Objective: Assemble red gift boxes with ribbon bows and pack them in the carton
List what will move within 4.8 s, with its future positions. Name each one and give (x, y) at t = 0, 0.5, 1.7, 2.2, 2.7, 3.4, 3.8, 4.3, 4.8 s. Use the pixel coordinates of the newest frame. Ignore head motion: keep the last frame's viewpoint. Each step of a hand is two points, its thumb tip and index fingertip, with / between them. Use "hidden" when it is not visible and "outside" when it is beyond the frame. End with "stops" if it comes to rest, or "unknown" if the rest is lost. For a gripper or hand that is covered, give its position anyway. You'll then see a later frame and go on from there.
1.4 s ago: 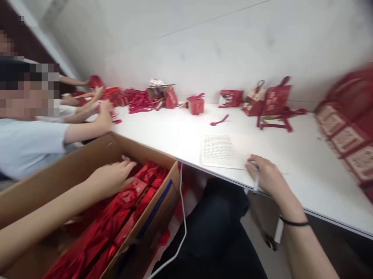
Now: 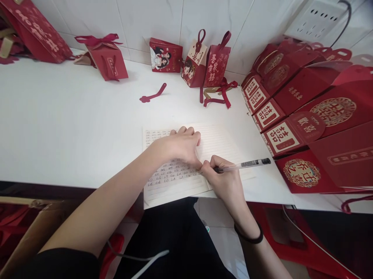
small red gift box with ribbon bow: (108, 60) (108, 60) (100, 54) (103, 66) (126, 106) (156, 171) (156, 177) (158, 175) (159, 178)
clear pen with black grip: (239, 165) (239, 165) hidden hidden hidden (230, 166) (234, 184) (234, 196) (225, 221)
left hand: (200, 167)/(196, 148) (201, 168)/(196, 148) (113, 69)/(99, 49) (102, 58)/(86, 42) (110, 116)/(95, 59) (106, 181)/(94, 204) (107, 199)/(106, 203) (36, 199)/(65, 173) (162, 163)/(153, 166)

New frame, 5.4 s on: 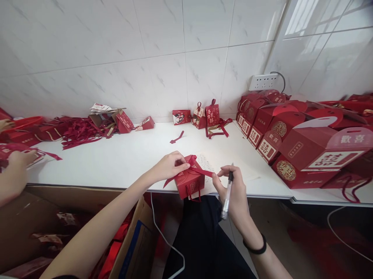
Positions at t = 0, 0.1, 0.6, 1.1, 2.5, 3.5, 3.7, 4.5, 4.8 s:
clear pen with black grip: (228, 194) (217, 203) (178, 202) (215, 183) (213, 167) stops
left hand: (190, 166)/(186, 169) (189, 167)/(186, 169) (187, 168)/(185, 169) (188, 167)/(186, 169) (177, 165)/(178, 165) (180, 168)/(181, 164) (179, 168)/(179, 165) (173, 167)/(174, 167) (177, 169)/(177, 171)
right hand: (213, 174)/(219, 173) (202, 180)/(208, 177) (176, 182)/(173, 191) (196, 165)/(200, 166) (196, 157)/(201, 159) stops

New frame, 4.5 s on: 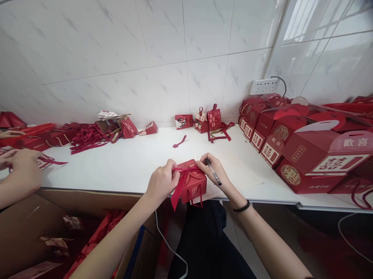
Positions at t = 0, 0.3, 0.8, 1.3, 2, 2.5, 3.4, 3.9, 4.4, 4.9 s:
left hand: (175, 171)/(176, 171) (179, 173)/(179, 175) (186, 171)/(185, 171) (179, 165)/(178, 170) (179, 172)/(178, 174) (178, 173)/(175, 174) (184, 171)/(180, 167) (182, 166)/(176, 177) (179, 168)/(177, 171) (180, 172)/(176, 176)

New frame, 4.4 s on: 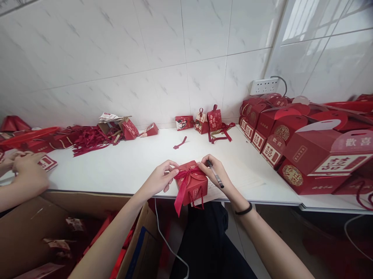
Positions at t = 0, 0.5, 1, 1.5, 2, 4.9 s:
small red gift box with ribbon bow: (192, 182) (194, 182) (195, 183) (196, 184) (196, 183) (86, 227)
clear pen with black grip: (216, 174) (221, 171) (227, 179) (235, 181) (250, 185) hidden
left hand: (180, 169)/(178, 172) (180, 173)/(176, 177) (195, 170)/(191, 168) (194, 172)/(192, 175) (192, 169)/(189, 168) (91, 234)/(77, 217)
right hand: (198, 163)/(203, 166) (201, 161)/(207, 164) (210, 165)/(215, 170) (210, 173)/(217, 172) (221, 172)/(228, 173) unknown

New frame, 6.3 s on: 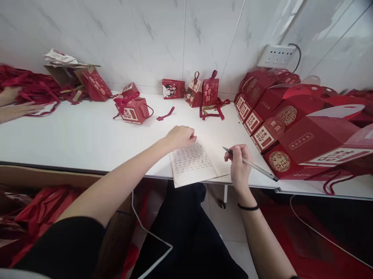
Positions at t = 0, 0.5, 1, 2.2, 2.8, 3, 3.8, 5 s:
clear pen with black grip: (251, 164) (254, 162) (218, 163) (220, 159) (208, 160) (209, 160) (208, 159) (240, 158)
open lined notebook: (207, 160) (207, 157) (212, 154) (205, 149) stops
left hand: (192, 137)/(189, 140) (200, 150)/(198, 141) (206, 148)/(203, 141) (206, 147)/(203, 142) (201, 143)/(197, 138) (201, 143)/(197, 139) (201, 143)/(198, 139) (134, 108)/(117, 101)
right hand: (234, 145)/(231, 153) (231, 147)/(236, 154) (191, 162)/(200, 172) (200, 158)/(206, 168) (190, 155)/(199, 167) (191, 157)/(200, 166) (191, 160)/(200, 166) (221, 147)/(221, 159)

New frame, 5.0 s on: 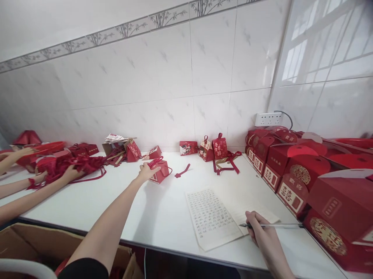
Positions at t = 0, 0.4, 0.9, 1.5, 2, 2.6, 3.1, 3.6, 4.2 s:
small red gift box with bow and cream label: (159, 170) (192, 183) (218, 224) (220, 229) (221, 232) (231, 232) (237, 232) stops
clear pen with black grip: (271, 226) (278, 225) (268, 224) (273, 235) (274, 251) outside (315, 246) (269, 218) (269, 220)
left hand: (160, 168)/(149, 163) (185, 188)/(177, 163) (202, 201)/(199, 195) (209, 226)/(199, 242) (223, 214)/(221, 216) (233, 212)/(229, 217) (235, 211)/(233, 216) (236, 217)/(232, 217) (235, 214)/(232, 218)
right hand: (244, 209)/(250, 226) (256, 207)/(249, 213) (242, 203)/(242, 207) (240, 213)/(241, 211) (242, 219)/(242, 215) (258, 230)/(260, 231) (284, 216)/(282, 208) (265, 215)/(270, 234) (265, 234)/(276, 256)

